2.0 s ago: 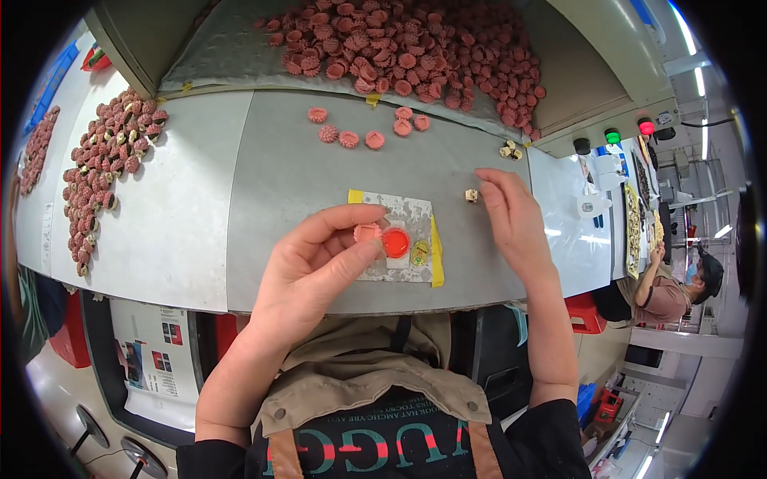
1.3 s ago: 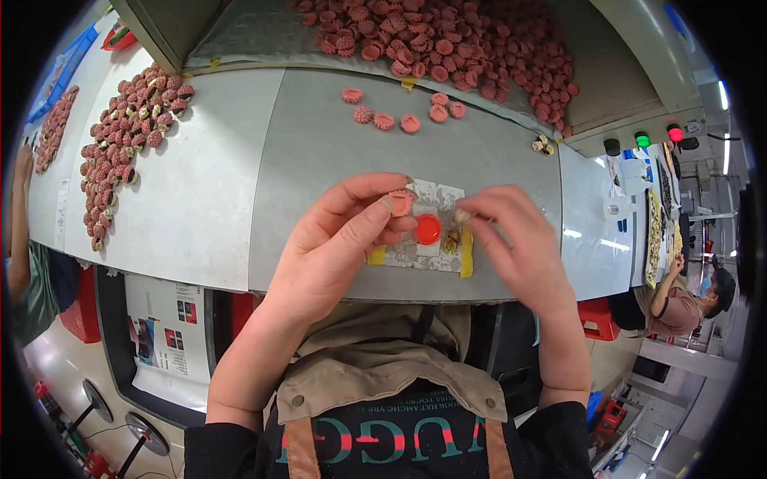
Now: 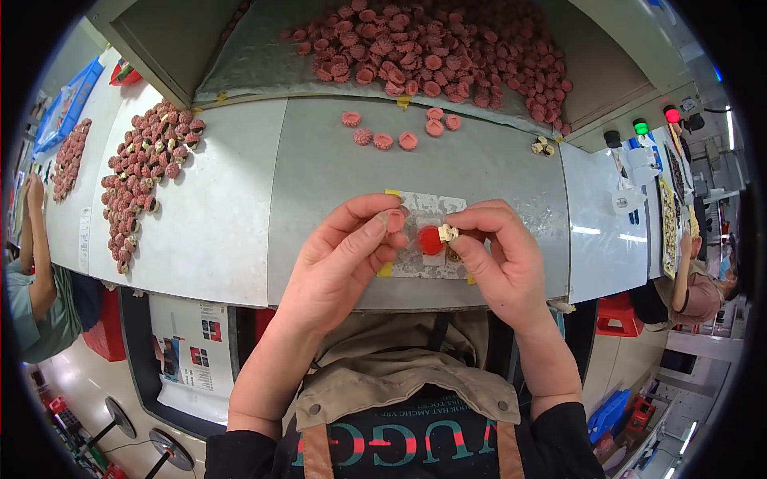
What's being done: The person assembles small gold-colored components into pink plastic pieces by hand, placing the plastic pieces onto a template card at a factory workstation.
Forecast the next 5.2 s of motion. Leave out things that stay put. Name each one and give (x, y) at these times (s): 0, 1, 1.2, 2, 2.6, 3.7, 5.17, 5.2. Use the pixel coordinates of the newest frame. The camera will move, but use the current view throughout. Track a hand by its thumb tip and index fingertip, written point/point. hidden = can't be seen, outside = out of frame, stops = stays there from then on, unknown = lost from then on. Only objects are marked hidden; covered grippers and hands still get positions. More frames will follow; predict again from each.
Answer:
pink plastic cap: (394, 220) (426, 249) (432, 263) hidden hidden hidden hidden hidden
small cream and brown doll head: (448, 234) (437, 255) (440, 269) (250, 145) hidden hidden hidden hidden
pink plastic cap: (363, 138) (363, 138) (363, 138) (363, 138) (324, 143) (386, 225) (409, 237) (411, 237)
small cream and brown doll head: (537, 148) (537, 148) (537, 148) (537, 148) (509, 206) (504, 211) (439, 240) (433, 241)
left hand: (371, 220)/(390, 200) (416, 253)/(411, 218) (440, 279)/(418, 211) (277, 154)/(270, 128) (359, 154)/(360, 132) (363, 225)/(382, 199) (388, 235)/(404, 216) (389, 235)/(406, 217)
right hand: (455, 244)/(452, 223) (422, 266)/(442, 227) (416, 282)/(434, 248) (548, 178)/(557, 160) (516, 218)/(524, 196) (506, 218)/(503, 201) (438, 251)/(438, 227) (433, 251)/(434, 227)

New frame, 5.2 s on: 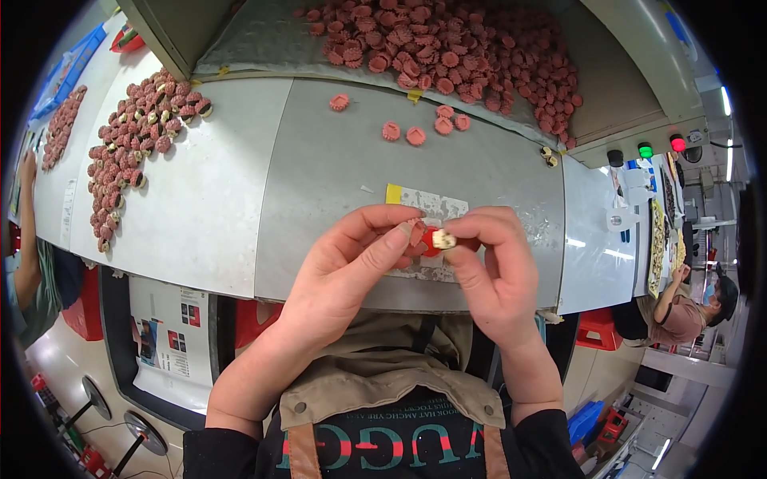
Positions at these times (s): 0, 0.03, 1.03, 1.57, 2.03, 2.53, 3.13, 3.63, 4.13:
pink plastic cap: (415, 234) (417, 234) (428, 236) (437, 273) (438, 271) (426, 265) (306, 222) hidden hidden
small cream and brown doll head: (443, 239) (437, 240) (434, 242) (437, 283) (434, 282) (421, 275) (305, 231) hidden hidden
left hand: (398, 230)/(414, 212) (399, 230)/(416, 213) (429, 247)/(439, 228) (456, 298)/(443, 227) (447, 293)/(447, 232) (426, 287)/(423, 230) (308, 244)/(307, 214) (236, 131)/(238, 90) (370, 95)/(375, 82)
right hand: (446, 251)/(450, 227) (442, 251)/(447, 226) (439, 259)/(456, 237) (422, 286)/(447, 257) (426, 278)/(453, 262) (433, 278)/(456, 256) (364, 192)/(360, 184) (445, 222)/(435, 210) (567, 169)/(571, 161)

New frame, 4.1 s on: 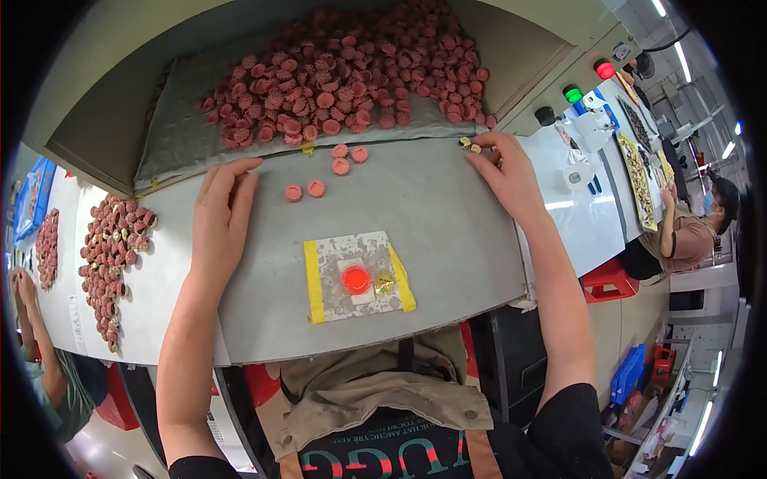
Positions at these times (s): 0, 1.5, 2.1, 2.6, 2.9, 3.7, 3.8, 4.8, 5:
pink plastic cap: hidden (326, 277) (335, 281) (345, 286) (364, 315) hidden hidden hidden hidden
small cream and brown doll head: (466, 143) (343, 289) (348, 287) (336, 302) (361, 322) (265, 274) (187, 251) hidden hidden
pink plastic cap: (294, 192) (294, 192) (294, 192) (294, 192) (294, 192) (294, 192) (294, 192) (307, 258) (312, 277)
small cream and brown doll head: (476, 148) (476, 148) (476, 148) (476, 148) (476, 148) (476, 148) (476, 148) (423, 216) (405, 238)
left hand: (249, 181)/(251, 167) (278, 297)/(293, 265) (286, 297)/(307, 274) (311, 309)/(313, 281) (352, 331)/(324, 277) (263, 286)/(256, 265) (195, 262)/(187, 245) (270, 264)/(277, 237) (304, 293)/(307, 262)
right hand: (480, 154)/(482, 143) (358, 295)/(339, 282) (345, 301)/(337, 282) (335, 316)/(328, 293) (342, 333)/(336, 310) (408, 273)/(409, 258) (442, 218)/(439, 204) (418, 251)/(413, 241) (411, 255)/(402, 233)

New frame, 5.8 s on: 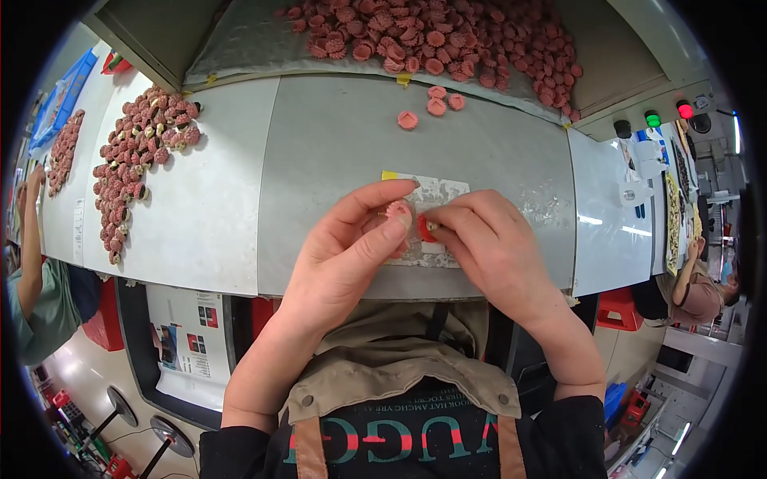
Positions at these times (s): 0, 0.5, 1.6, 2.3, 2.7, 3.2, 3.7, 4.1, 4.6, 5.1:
pink plastic cap: (399, 213) (408, 202) (431, 213) (442, 237) hidden hidden hidden hidden hidden hidden
small cream and brown doll head: (431, 225) (437, 218) (445, 217) (456, 244) (415, 208) hidden hidden hidden hidden hidden
bunch of pink plastic caps: hidden hidden hidden hidden hidden (415, 38) (415, 38) (411, 31) (439, 78) (441, 109)
left hand: (392, 222)/(405, 190) (387, 202)/(408, 174) (421, 234)/(426, 205) (457, 257)/(436, 186) (404, 228)/(397, 182) (181, 116)/(176, 102) (275, 74)/(264, 45) (395, 42)/outside (445, 75)/(448, 22) (451, 63)/(436, 17)
right hand: (446, 237)/(441, 217) (455, 226)/(447, 207) (447, 228)/(453, 206) (430, 253)/(450, 224) (469, 235)/(475, 221) (509, 228)/(499, 248) (535, 188)/(529, 187) (417, 10)/outside (454, 48)/(468, 32) (471, 66)/(485, 51)

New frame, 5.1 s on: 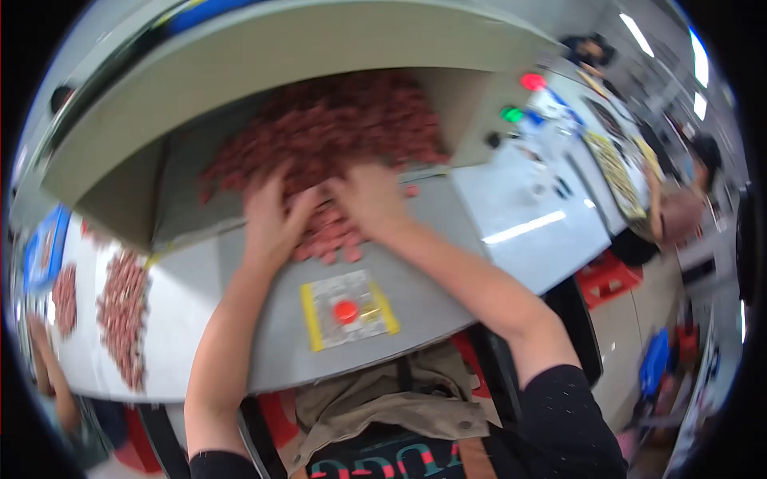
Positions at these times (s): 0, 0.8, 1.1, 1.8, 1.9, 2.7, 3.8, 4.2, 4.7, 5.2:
metal tray with yellow tape: (616, 175) (623, 176) (613, 171) (628, 247) (634, 267) (540, 290) (585, 198) (518, 141) (540, 136) (611, 174)
batch of cream and brown doll heads: (616, 175) (616, 175) (611, 168) (627, 239) (633, 256) (502, 254) (458, 218) (433, 199) (453, 217) (440, 193)
left hand: (310, 195)/(287, 163) (220, 322)/(196, 301) (239, 343)/(208, 319) (277, 359)/(259, 320) (346, 357)/(341, 308) (399, 216)/(408, 208) (400, 194)/(422, 194) (434, 196)/(465, 194) (444, 191)/(472, 188) (457, 173)/(465, 175)
right hand: (330, 185)/(339, 164) (621, 215)/(616, 213) (621, 208)/(618, 206) (654, 303)/(650, 302) (659, 327)/(656, 323) (663, 312)/(650, 285) unknown

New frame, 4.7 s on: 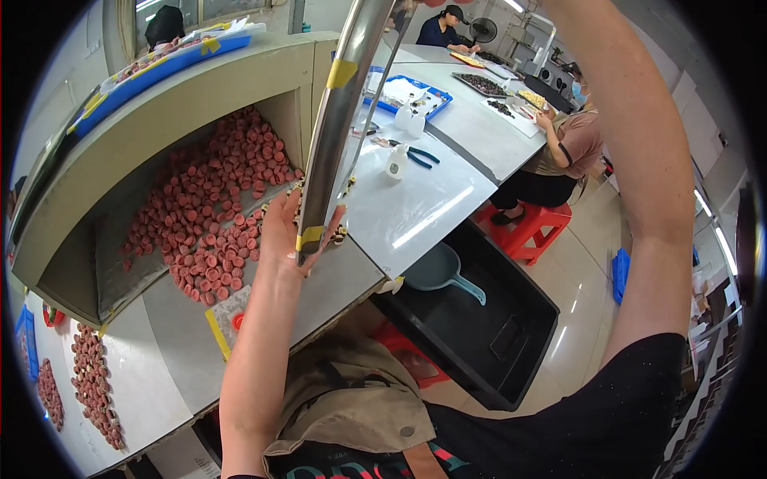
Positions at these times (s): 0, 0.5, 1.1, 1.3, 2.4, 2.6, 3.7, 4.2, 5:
metal tray with yellow tape: (342, 120) (424, 118) (536, 187) (516, 159) (485, 134) stops
batch of cream and brown doll heads: (300, 210) (307, 201) (313, 205) (313, 205) (313, 204) (316, 197) (308, 211) stops
small cream and brown doll head: hidden hidden hidden hidden hidden hidden hidden (256, 277) (249, 291)
left hand: (284, 192)/(310, 183) (289, 175)/(305, 176) (209, 218)/(212, 201) (155, 291)/(145, 273) (155, 368)/(149, 357) (154, 371)/(147, 360) (185, 284)/(181, 276) (188, 290)/(182, 282) (182, 332)/(195, 316)
right hand: outside outside/(552, 4) (613, 212)/(607, 213) (563, 184)/(563, 183) (288, 280)/(275, 264) (273, 256)/(272, 247) (265, 277)/(249, 274) (263, 281)/(254, 273) (258, 289)/(249, 283)

